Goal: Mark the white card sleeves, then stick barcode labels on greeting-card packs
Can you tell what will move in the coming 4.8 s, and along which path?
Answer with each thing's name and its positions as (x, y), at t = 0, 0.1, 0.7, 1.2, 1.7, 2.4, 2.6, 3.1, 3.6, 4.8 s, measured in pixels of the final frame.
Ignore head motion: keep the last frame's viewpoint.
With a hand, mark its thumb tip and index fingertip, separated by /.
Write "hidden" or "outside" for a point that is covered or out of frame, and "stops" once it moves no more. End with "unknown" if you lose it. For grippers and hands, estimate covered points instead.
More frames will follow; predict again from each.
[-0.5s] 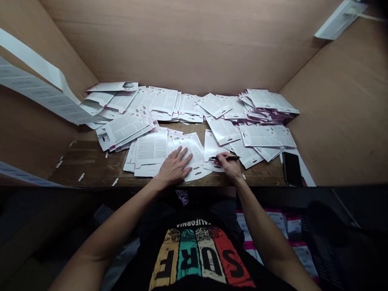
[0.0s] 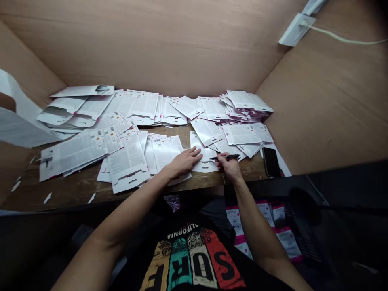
black pen: (226, 158) (226, 158) (227, 157) (217, 184) (214, 174) (272, 111) (220, 152) (216, 167) (210, 164) (204, 198)
white card sleeve: (203, 152) (203, 152) (202, 153) (203, 157) (202, 162) (219, 110) (199, 105) stops
white card sleeve: (170, 157) (170, 157) (170, 157) (170, 157) (170, 157) (171, 165) (189, 165) (191, 164) (192, 164) (189, 168)
left hand: (197, 161)/(203, 156) (198, 162)/(202, 157) (196, 163)/(201, 157) (201, 178)/(200, 163) (201, 180)/(205, 173) (169, 172)/(173, 162) (188, 173)/(189, 161) (192, 172)/(193, 161) (191, 171)/(192, 161) (183, 173)/(190, 164)
right hand: (217, 155)/(218, 156) (218, 156)/(218, 158) (219, 157)/(219, 160) (210, 186)/(210, 183) (216, 176)/(217, 171) (260, 107)/(246, 119) (220, 144)/(216, 153) (205, 166)/(207, 169) (204, 168)/(208, 173) (196, 196)/(199, 196)

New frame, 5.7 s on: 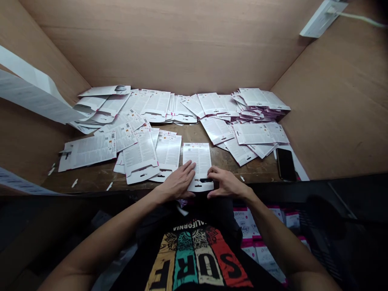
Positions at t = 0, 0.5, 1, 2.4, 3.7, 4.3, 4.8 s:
black pen: (206, 179) (212, 174) hidden (214, 162) (193, 181) (198, 170) (212, 166)
white card sleeve: (198, 166) (199, 167) hidden (224, 103) stops
white card sleeve: (140, 157) (140, 157) (141, 159) (191, 161) (191, 162) (190, 160) (193, 172)
left hand: (195, 198)/(194, 176) (195, 187)/(200, 181) (141, 164)/(146, 153) (190, 167)/(193, 157) (186, 166)/(191, 158) (189, 178)/(192, 172) (187, 195)/(196, 187)
right hand: (207, 196)/(207, 184) (210, 176)/(212, 176) unknown

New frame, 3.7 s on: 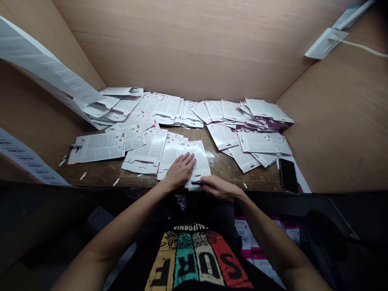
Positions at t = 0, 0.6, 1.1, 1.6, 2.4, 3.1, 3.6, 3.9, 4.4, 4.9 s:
black pen: (198, 183) (203, 173) (217, 170) (276, 105) (218, 166) (202, 175) (213, 187) (207, 174) (212, 181) (277, 114)
white card sleeve: (196, 164) (195, 162) (198, 174) (231, 112) (224, 110) (224, 110) (224, 110) (224, 110) (224, 110) hidden
white card sleeve: (169, 157) (169, 157) (169, 157) (179, 169) (197, 162) (195, 164) (196, 163) (195, 162) (193, 175) (229, 105)
white card sleeve: (147, 150) (147, 150) (147, 150) (147, 150) (147, 150) (147, 150) (147, 150) (147, 150) (147, 150) (156, 153)
left hand: (192, 168)/(196, 160) (194, 180)/(197, 173) (192, 196)/(201, 188) (173, 176)/(178, 168) (193, 173)/(195, 164) (196, 179)/(195, 164) (195, 191)/(195, 167) (192, 181)/(198, 171) (195, 202)/(199, 191) (163, 169)/(166, 159)
right hand: (203, 185)/(204, 188) (204, 175)/(207, 171) (207, 179)/(212, 177) (263, 106)/(252, 120) (206, 167)/(207, 169) (206, 173)/(202, 174) (208, 188)/(207, 183) (202, 178)/(206, 173) (205, 187)/(208, 188) (259, 111)/(253, 122)

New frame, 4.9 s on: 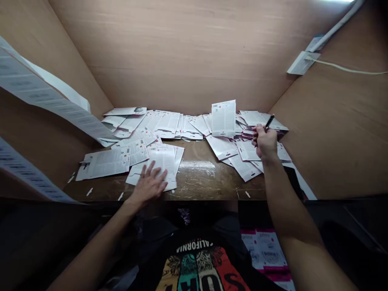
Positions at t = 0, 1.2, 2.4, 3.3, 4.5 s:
black pen: (268, 124) (217, 171) (209, 191) (243, 132) (205, 177)
white card sleeve: (159, 166) (194, 170) (196, 176) (217, 135) (228, 121)
white card sleeve: hidden hidden hidden (150, 162) (182, 178)
left hand: (166, 181)/(169, 171) (198, 183)/(201, 173) (200, 207)/(198, 181) (161, 179)/(162, 169) (190, 176)/(194, 172)
right hand: (252, 122)/(248, 132) (207, 173)/(209, 176) (211, 210)/(208, 197) (234, 140)/(236, 143) (196, 177)/(199, 180)

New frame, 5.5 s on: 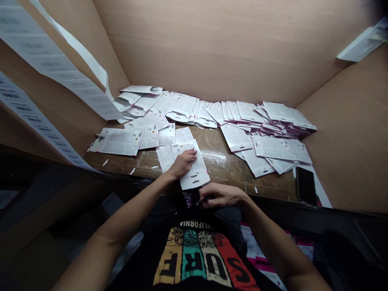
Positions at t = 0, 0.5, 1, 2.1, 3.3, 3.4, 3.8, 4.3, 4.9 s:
black pen: (202, 202) (192, 175) (204, 172) (228, 164) (225, 166) (224, 166) (227, 165) (203, 169) (212, 173)
white card sleeve: (191, 164) (189, 161) (192, 157) (241, 109) stops
left hand: (193, 160)/(198, 160) (190, 190)/(191, 168) (192, 181)/(196, 172) (201, 179)/(203, 166) (199, 180)/(205, 169) (199, 180)/(205, 169) (199, 181)/(205, 169) (200, 180)/(201, 164) (198, 179)/(200, 172)
right hand: (200, 198)/(201, 196) (198, 182)/(197, 183) (203, 177)/(206, 172) (216, 164)/(217, 167) (213, 166)/(216, 169) (212, 167)/(215, 169) (215, 166)/(217, 171) (210, 173)/(209, 172) (209, 179)/(210, 175)

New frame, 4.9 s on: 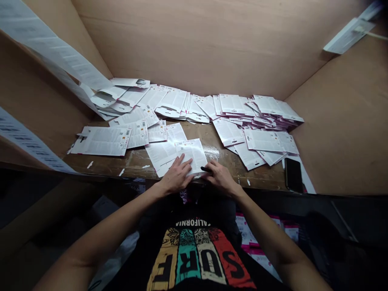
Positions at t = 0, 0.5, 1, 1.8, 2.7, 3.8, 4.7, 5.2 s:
black pen: (206, 170) (204, 170) (270, 118) (210, 162) (195, 178) (213, 159) (193, 166) (198, 170)
white card sleeve: (192, 158) (191, 164) (228, 108) (239, 104) (239, 104) hidden hidden hidden
white card sleeve: (160, 158) (160, 158) (168, 162) (186, 161) (187, 165) (241, 103) stops
white card sleeve: (175, 133) (175, 133) (175, 133) (175, 133) (175, 133) (184, 155) stops
left hand: (192, 177)/(193, 169) (189, 185)/(196, 180) (171, 165)/(173, 155) (188, 171)/(193, 161) (192, 190)/(188, 173) (186, 176)/(189, 167) (187, 176)/(189, 165) (187, 178)/(187, 170)
right hand: (203, 176)/(204, 171) (200, 176)/(206, 174) (253, 115)/(244, 129) (198, 165)/(200, 168) (199, 187)/(197, 177) (203, 157)/(204, 162) (198, 168)/(195, 167) (197, 179)/(196, 169)

